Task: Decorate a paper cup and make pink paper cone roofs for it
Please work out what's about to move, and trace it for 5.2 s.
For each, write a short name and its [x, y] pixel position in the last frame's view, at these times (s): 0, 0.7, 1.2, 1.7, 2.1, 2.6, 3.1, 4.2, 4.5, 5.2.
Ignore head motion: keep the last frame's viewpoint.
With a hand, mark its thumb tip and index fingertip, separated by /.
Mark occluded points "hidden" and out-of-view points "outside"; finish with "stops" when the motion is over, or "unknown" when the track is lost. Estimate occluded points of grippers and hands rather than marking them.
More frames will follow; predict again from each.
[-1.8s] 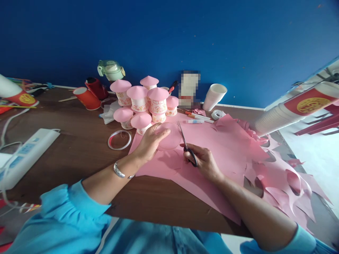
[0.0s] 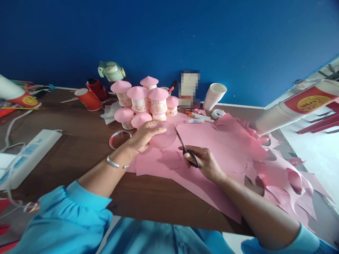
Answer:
black-handled scissors: [184, 147] [184, 149] [194, 142] [203, 138] [197, 140] [187, 147] stops
pink paper circle: [163, 135] [161, 135] [172, 143] [182, 141] [173, 135] stops
left hand: [168, 128]/[170, 124] [167, 129]/[166, 129] [178, 144]/[175, 143] [171, 135]/[185, 133] [178, 134]/[173, 147] stops
right hand: [183, 152]/[178, 152] [183, 154]/[177, 152] [185, 153]/[186, 142] [194, 144]/[197, 139] [191, 146]/[190, 140] [181, 155]/[181, 148] [184, 154]/[181, 148] stops

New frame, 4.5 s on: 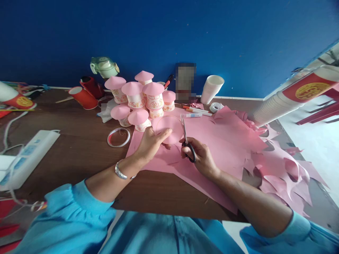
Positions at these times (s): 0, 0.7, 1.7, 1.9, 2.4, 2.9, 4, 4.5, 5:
black-handled scissors: [186, 140] [186, 140] [186, 140] [186, 140] [186, 140] [195, 134] [190, 138] [185, 141] [185, 141]
left hand: [173, 130]/[167, 143] [173, 129]/[168, 143] [172, 128]/[164, 140] [172, 127]/[164, 138] [172, 126]/[164, 135] [175, 134]/[172, 134] [173, 129]/[171, 129] [169, 128]/[168, 124] [172, 131]/[170, 127]
right hand: [182, 146]/[180, 143] [181, 147]/[180, 143] [181, 145]/[180, 144] [181, 145]/[180, 144] [182, 145]/[181, 145] [186, 141]/[187, 132] [183, 144]/[183, 138] [180, 151]/[177, 143] [181, 149]/[177, 142]

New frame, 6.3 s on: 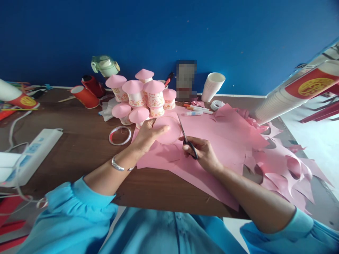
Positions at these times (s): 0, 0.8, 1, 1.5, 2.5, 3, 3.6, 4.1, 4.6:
pink paper circle: [167, 129] [166, 128] [165, 127] [164, 126] [161, 123] [160, 121] [163, 125] stops
left hand: [171, 128]/[170, 122] [172, 124]/[168, 125] [171, 125]/[168, 122] [169, 122]/[168, 122] [168, 119]/[166, 118] [165, 118]/[163, 124] [169, 123]/[167, 122] [169, 123]/[167, 121] [169, 120]/[168, 116]

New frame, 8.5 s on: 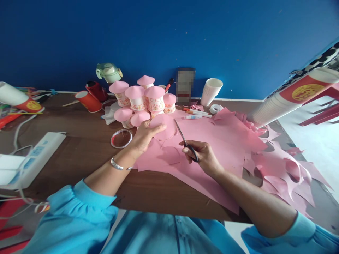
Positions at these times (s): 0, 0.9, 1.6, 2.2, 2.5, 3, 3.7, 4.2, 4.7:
black-handled scissors: [185, 143] [187, 140] [193, 136] [194, 135] [193, 136] [191, 137] [186, 141] stops
pink paper circle: [163, 127] [166, 129] [173, 135] [175, 139] [176, 142] [169, 134] stops
left hand: [168, 125]/[168, 124] [171, 127]/[170, 126] [177, 136]/[178, 130] [178, 138]/[179, 132] [181, 140]/[181, 135] [173, 132]/[172, 132] stops
right hand: [181, 147]/[179, 147] [183, 144]/[180, 143] [185, 143]/[187, 136] [186, 141]/[187, 136] [184, 142]/[188, 136] [184, 145]/[183, 138] [180, 148]/[178, 141] stops

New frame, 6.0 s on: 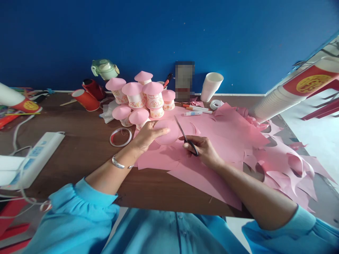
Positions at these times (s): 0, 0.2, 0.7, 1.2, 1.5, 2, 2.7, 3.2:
black-handled scissors: [186, 139] [190, 133] [194, 132] [190, 134] [192, 133] [194, 133] [193, 133] [186, 138]
pink paper circle: [166, 132] [168, 132] [176, 137] [173, 143] [175, 135] [180, 148] [170, 129] [167, 127]
left hand: [172, 130]/[173, 125] [172, 130]/[173, 129] [180, 138]/[180, 137] [178, 133]/[171, 139] [176, 130]/[172, 131] [180, 154]/[183, 149] [171, 128]/[171, 127] [169, 125]/[166, 128]
right hand: [182, 144]/[179, 140] [186, 138]/[183, 133] [186, 139]/[188, 132] [182, 145]/[185, 135] [185, 140]/[187, 131] [186, 139]/[186, 131] [190, 135]/[185, 133] [180, 145]/[179, 139]

